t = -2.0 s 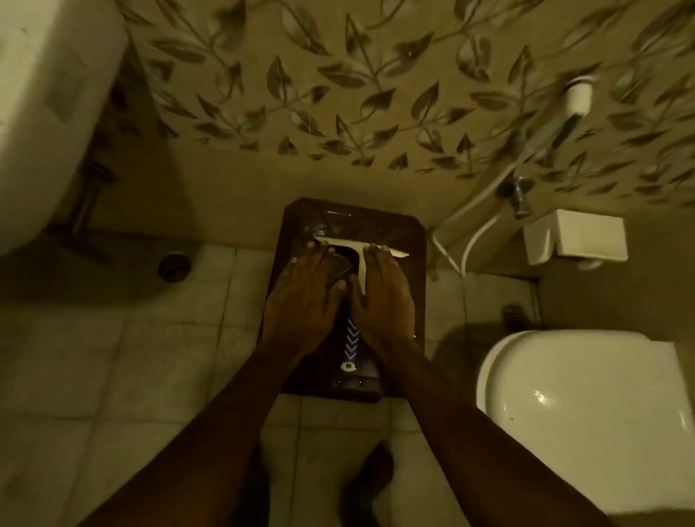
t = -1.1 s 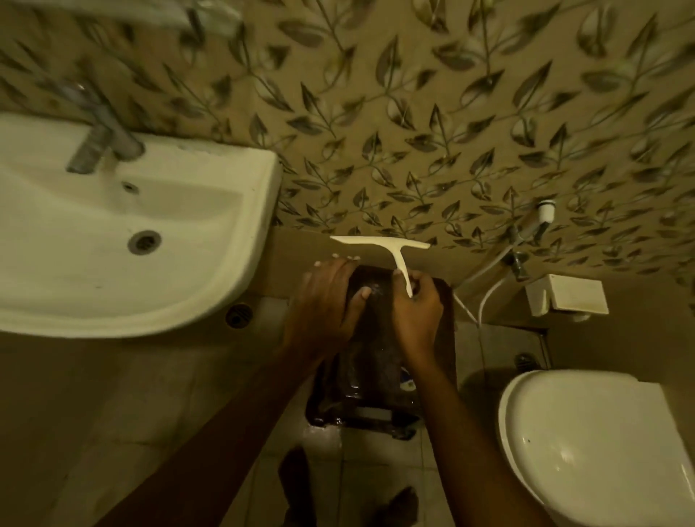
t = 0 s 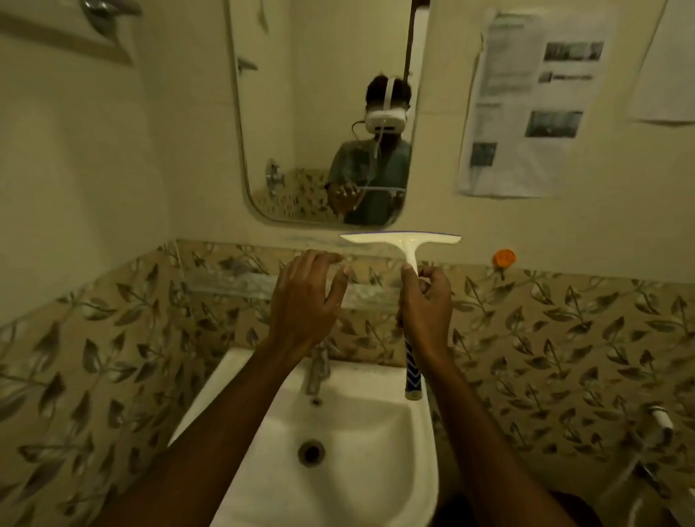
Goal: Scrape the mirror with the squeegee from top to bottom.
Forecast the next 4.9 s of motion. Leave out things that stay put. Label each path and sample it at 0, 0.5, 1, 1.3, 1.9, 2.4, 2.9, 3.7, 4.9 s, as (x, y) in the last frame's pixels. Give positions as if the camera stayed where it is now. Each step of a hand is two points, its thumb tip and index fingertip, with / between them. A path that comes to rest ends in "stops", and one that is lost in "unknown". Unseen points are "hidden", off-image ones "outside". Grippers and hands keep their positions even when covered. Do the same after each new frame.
white squeegee with blue striped handle: (412, 267) (377, 133) outside outside outside (396, 26) (402, 36) outside outside
left hand: (343, 268)/(338, 262) (283, 112)/(279, 111) (247, 16)/(230, 12) (230, 6)/(235, 28) outside/(234, 41) (220, 0)/(236, 43) (220, 3)/(237, 44) (219, 6)/(236, 46) (225, 25)/(237, 66)
right hand: (408, 262)/(406, 275) (377, 138)/(373, 138) outside outside outside (386, 6)/(387, 49) (391, 21)/(396, 61) outside/(396, 9) outside/(391, 22)

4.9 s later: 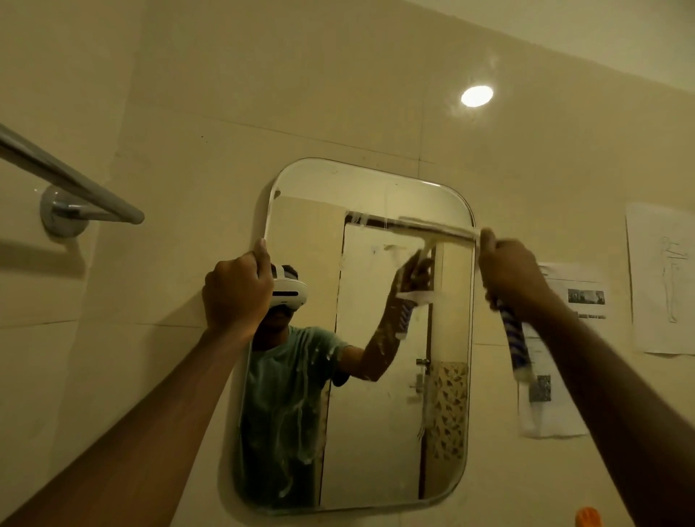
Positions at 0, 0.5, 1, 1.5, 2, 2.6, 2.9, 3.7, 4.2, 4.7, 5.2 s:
white squeegee with blue striped handle: (489, 250) (483, 352) (473, 339) (478, 319) (478, 376) (483, 410) (470, 429) (461, 521) (474, 486) (462, 491) outside
left hand: (262, 242)/(257, 282) (257, 255)/(254, 292) (255, 268)/(253, 302) (255, 268)/(254, 302) (256, 268)/(255, 298) (258, 273)/(256, 283) (255, 277)/(254, 293) (254, 282)/(253, 299) stops
right hand: (482, 229)/(475, 266) (476, 338)/(467, 381) (468, 329)/(458, 363) (474, 306)/(464, 340) (474, 367)/(461, 402) (480, 400)/(464, 437) (471, 423)/(453, 453) (462, 520)/outside (475, 484)/outside (461, 485)/outside outside

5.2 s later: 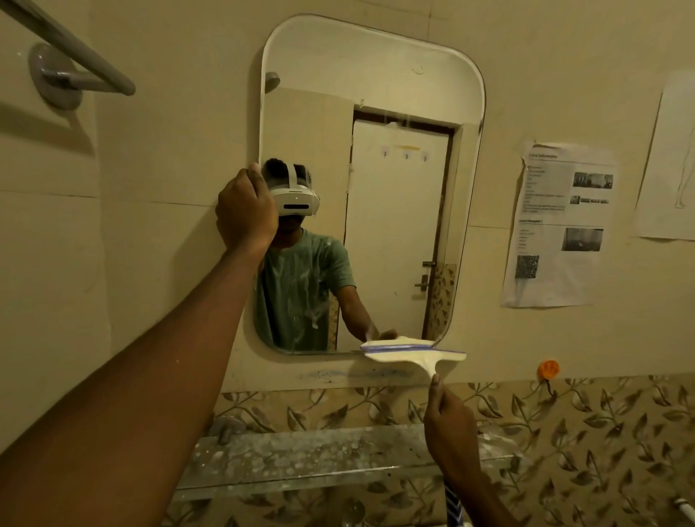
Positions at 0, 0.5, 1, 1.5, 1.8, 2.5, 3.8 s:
white squeegee with blue striped handle: (434, 378) (446, 263) (458, 78) (421, 170) (437, 77) (435, 86) (437, 157)
left hand: (251, 163)/(257, 181) (249, 145)/(249, 182) (249, 62)/(258, 103) (248, 73)/(256, 110) (248, 78)/(257, 114) (248, 78)/(259, 115) (250, 85)/(259, 120)
right hand: (435, 377)/(422, 407) (447, 255)/(427, 287) (459, 40)/(443, 82) (418, 150)/(407, 191) (435, 41)/(420, 89) (429, 62)/(418, 99) (428, 142)/(421, 173)

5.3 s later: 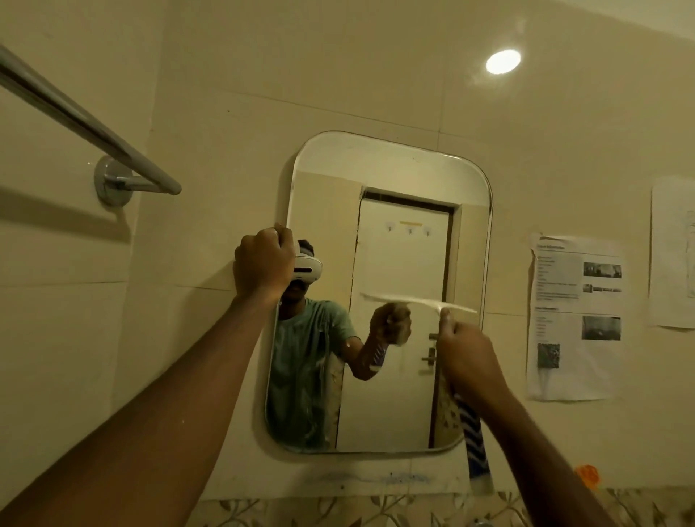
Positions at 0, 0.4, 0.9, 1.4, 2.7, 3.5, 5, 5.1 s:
white squeegee with blue striped handle: (446, 323) (440, 332) (446, 320) (436, 388) (436, 385) (432, 478) (411, 193) (404, 227)
left hand: (280, 221)/(280, 247) (276, 242)/(276, 268) (276, 248)/(276, 273) (272, 266)/(275, 288) (268, 275)/(272, 294) (265, 266)/(267, 291) (272, 188)/(284, 217) (272, 189)/(285, 217)
right hand: (444, 309)/(432, 347) (440, 327)/(423, 360) (447, 307)/(431, 342) (437, 384)/(423, 418) (437, 381)/(423, 415) (434, 476)/(417, 522) (404, 174)/(399, 186) (401, 209)/(392, 238)

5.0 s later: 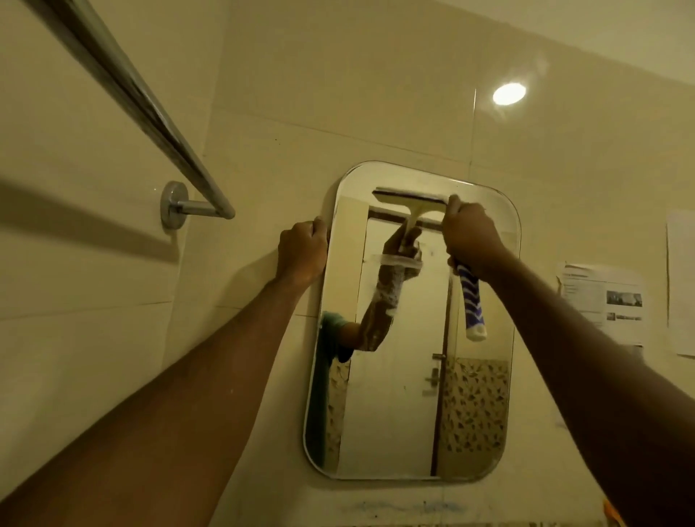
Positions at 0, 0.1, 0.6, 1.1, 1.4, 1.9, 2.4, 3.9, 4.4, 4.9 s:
white squeegee with blue striped handle: (454, 223) (448, 255) (445, 258) (463, 231) (450, 304) (444, 304) (447, 369) (432, 433) outside (429, 301)
left hand: (318, 214)/(326, 242) (318, 215)/(327, 242) (318, 216)/(328, 243) (319, 221)/(327, 246) (317, 226)/(323, 255) (315, 244)/(324, 273) (312, 266)/(319, 285) (311, 269)/(319, 285) (313, 268)/(322, 286) (312, 261)/(324, 294)
right hand: (448, 205)/(441, 216) (445, 238)/(436, 266) (440, 239)/(430, 266) (459, 204)/(449, 233) (444, 292)/(433, 319) (442, 288)/(428, 318) (445, 356)/(433, 394) (432, 437)/(412, 467) outside (429, 287)/(411, 315)

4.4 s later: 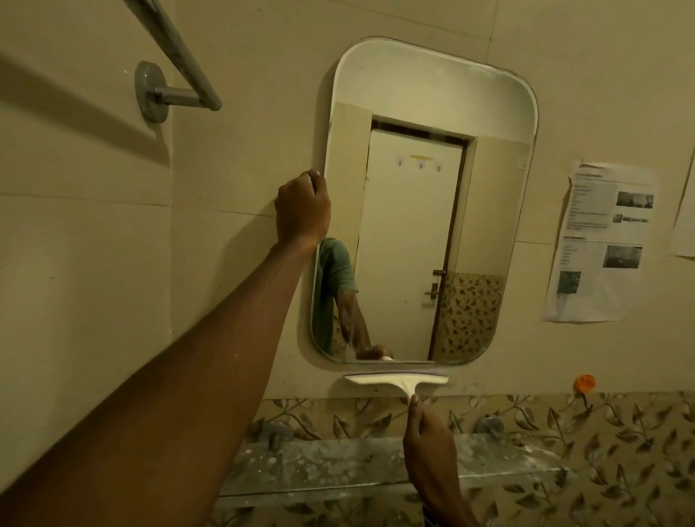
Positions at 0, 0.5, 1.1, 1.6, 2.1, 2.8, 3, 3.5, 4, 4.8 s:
white squeegee with blue striped handle: (413, 400) (431, 198) (406, 249) (397, 300) (379, 317) (395, 246) (393, 271) (370, 359) (374, 333) (422, 396)
left hand: (311, 168)/(321, 189) (309, 159)/(323, 195) (309, 153)/(326, 192) (309, 154)/(325, 194) (308, 153)/(325, 192) (296, 146)/(329, 187) (303, 147)/(327, 193) (313, 168)/(326, 207) (316, 181)/(324, 215) (317, 200)/(323, 224)
right hand: (417, 395)/(409, 430) (432, 183)/(412, 212) (403, 244)/(388, 273) (396, 295)/(381, 325) (374, 314)/(360, 341) (390, 240)/(375, 268) (391, 260)/(377, 292) (364, 359)/(355, 386) (369, 338)/(357, 363) (419, 399)/(418, 415)

